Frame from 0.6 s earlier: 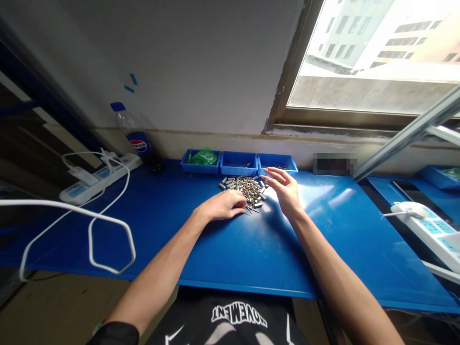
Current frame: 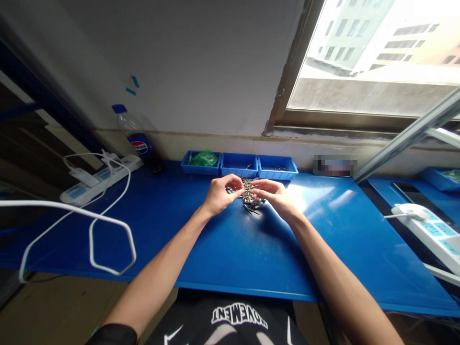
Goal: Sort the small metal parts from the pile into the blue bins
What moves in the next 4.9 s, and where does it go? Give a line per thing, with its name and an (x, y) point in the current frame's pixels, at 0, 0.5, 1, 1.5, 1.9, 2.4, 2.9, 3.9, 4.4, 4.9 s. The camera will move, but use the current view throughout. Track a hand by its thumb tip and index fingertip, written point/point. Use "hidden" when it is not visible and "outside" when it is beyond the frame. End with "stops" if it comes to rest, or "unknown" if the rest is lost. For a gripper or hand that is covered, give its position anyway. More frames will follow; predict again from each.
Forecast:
small metal pin: (244, 188) (264, 171) hidden hidden hidden hidden hidden hidden hidden hidden
small metal pin: hidden hidden hidden hidden hidden hidden hidden (248, 186) (265, 167) hidden
left hand: (245, 190)/(243, 188) (249, 205)/(252, 205) (245, 205)/(247, 206) (246, 198)/(247, 198) (246, 193)/(244, 192) (241, 204)/(242, 206) (240, 202)/(239, 203) (247, 188)/(248, 186) (246, 197)/(248, 197) (245, 205)/(248, 205)
right hand: (254, 192)/(251, 185) (270, 176)/(267, 171) (266, 179)/(262, 174) (265, 180)/(262, 177) (252, 194)/(249, 189) (271, 176)/(271, 167) (268, 178)/(267, 173) (252, 193)/(249, 187) (268, 178)/(270, 169) (269, 179)/(268, 173)

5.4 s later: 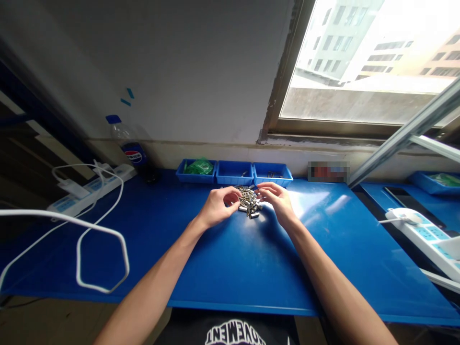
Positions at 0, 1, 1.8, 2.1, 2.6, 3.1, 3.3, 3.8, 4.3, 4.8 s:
small metal pin: (240, 199) (252, 191) hidden hidden hidden hidden hidden hidden hidden hidden
small metal pin: hidden hidden hidden hidden (244, 196) (249, 196) (253, 192) hidden hidden hidden
left hand: (241, 203)/(243, 198) (242, 199)/(244, 199) (242, 213)/(251, 205) (242, 210)/(252, 202) (244, 200)/(248, 192) (248, 199)/(243, 188) (245, 201)/(248, 196) (248, 212)/(250, 214) (245, 204)/(248, 203) (243, 199)/(243, 191)
right hand: (259, 189)/(258, 187) (254, 192)/(253, 190) (263, 186)/(262, 180) (262, 186)/(261, 180) (261, 187)/(260, 183) (253, 197)/(250, 194) (255, 193)/(253, 192) (266, 184)/(266, 176) (265, 185)/(264, 180) (250, 199)/(246, 195)

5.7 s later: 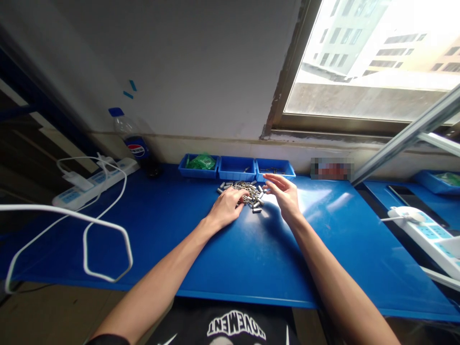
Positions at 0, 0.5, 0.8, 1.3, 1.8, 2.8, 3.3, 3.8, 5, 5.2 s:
small metal pin: hidden hidden hidden hidden hidden (244, 192) (248, 194) (267, 170) hidden hidden
left hand: (241, 204)/(250, 196) (245, 196)/(251, 190) (243, 194)/(248, 186) (246, 203)/(248, 196) (240, 204)/(247, 201) (244, 194)/(244, 183) (247, 196)/(247, 187) (240, 203)/(248, 195) (244, 194)/(247, 186) (244, 194)/(242, 183)
right hand: (266, 181)/(266, 176) (261, 185)/(260, 183) (253, 194)/(250, 190) (256, 190)/(254, 189) (268, 180)/(268, 175) (254, 193)/(253, 190) (252, 196)/(249, 194) (267, 180)/(270, 170) (263, 185)/(262, 181) (255, 192)/(253, 188)

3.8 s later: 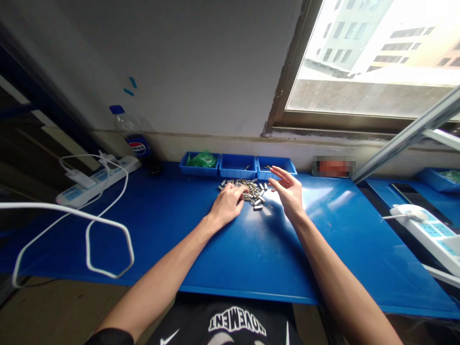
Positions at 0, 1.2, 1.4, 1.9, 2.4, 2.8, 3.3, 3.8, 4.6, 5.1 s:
left hand: (241, 201)/(250, 193) (246, 192)/(248, 183) (246, 191)/(243, 181) (244, 193)/(248, 186) (240, 200)/(248, 189) (244, 191)/(250, 189) (247, 192)/(248, 183) (243, 202)/(249, 194) (244, 187)/(250, 185) (249, 188)/(246, 185)
right hand: (269, 178)/(271, 168) (264, 182)/(263, 178) (256, 189)/(254, 185) (253, 193)/(251, 191) (268, 180)/(270, 167) (263, 182)/(263, 176) (255, 192)/(252, 188) (266, 181)/(268, 168) (260, 186)/(258, 180) (254, 192)/(251, 185)

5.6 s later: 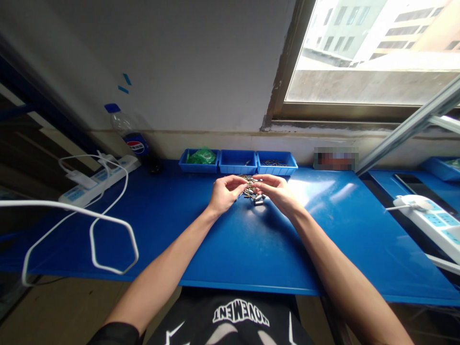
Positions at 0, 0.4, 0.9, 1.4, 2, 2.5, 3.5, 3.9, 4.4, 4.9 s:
small metal pin: (249, 184) (262, 175) hidden hidden hidden hidden hidden hidden hidden hidden
small metal pin: hidden hidden (239, 183) (244, 179) (250, 181) (262, 174) hidden hidden hidden hidden
small metal pin: hidden hidden hidden hidden hidden hidden (240, 178) (253, 182) hidden hidden
left hand: (250, 186)/(248, 184) (243, 195)/(245, 188) (240, 186)/(243, 186) (246, 180)/(242, 178) (250, 183)/(246, 181) (248, 194)/(250, 183) (245, 178)/(237, 176) (248, 184)/(246, 181) (238, 194)/(245, 188) (240, 189)/(246, 183)
right hand: (256, 185)/(253, 179) (264, 176)/(263, 170) (267, 174)/(267, 166) (254, 186)/(252, 177) (255, 183)/(253, 180) (263, 175)/(262, 173) (258, 180)/(257, 175) (256, 182)/(254, 181) (266, 175)/(268, 163) (264, 175)/(264, 169)

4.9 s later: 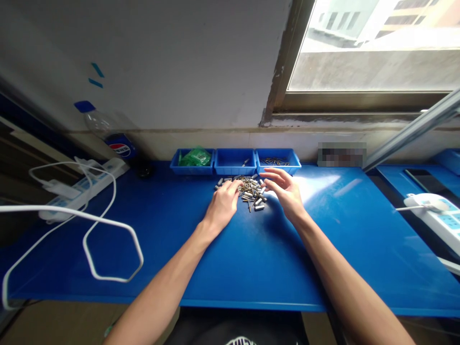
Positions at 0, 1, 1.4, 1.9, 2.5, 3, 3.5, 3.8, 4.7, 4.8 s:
small metal pin: hidden hidden hidden (241, 186) (248, 188) (266, 176) hidden hidden hidden hidden
left hand: (238, 193)/(245, 186) (243, 193)/(245, 184) (234, 198)/(243, 183) (242, 188)/(242, 177) (245, 188)/(239, 172) (247, 201)/(250, 200) (241, 200)/(247, 199) (240, 196)/(248, 195) (245, 199)/(250, 191) (243, 201)/(251, 193)
right hand: (265, 180)/(265, 171) (254, 188)/(252, 186) (267, 179)/(270, 163) (264, 180)/(262, 174) (253, 192)/(251, 186) (267, 178)/(263, 172) (266, 178)/(266, 169) (265, 179)/(263, 172) (264, 180)/(260, 179) (269, 177)/(265, 171)

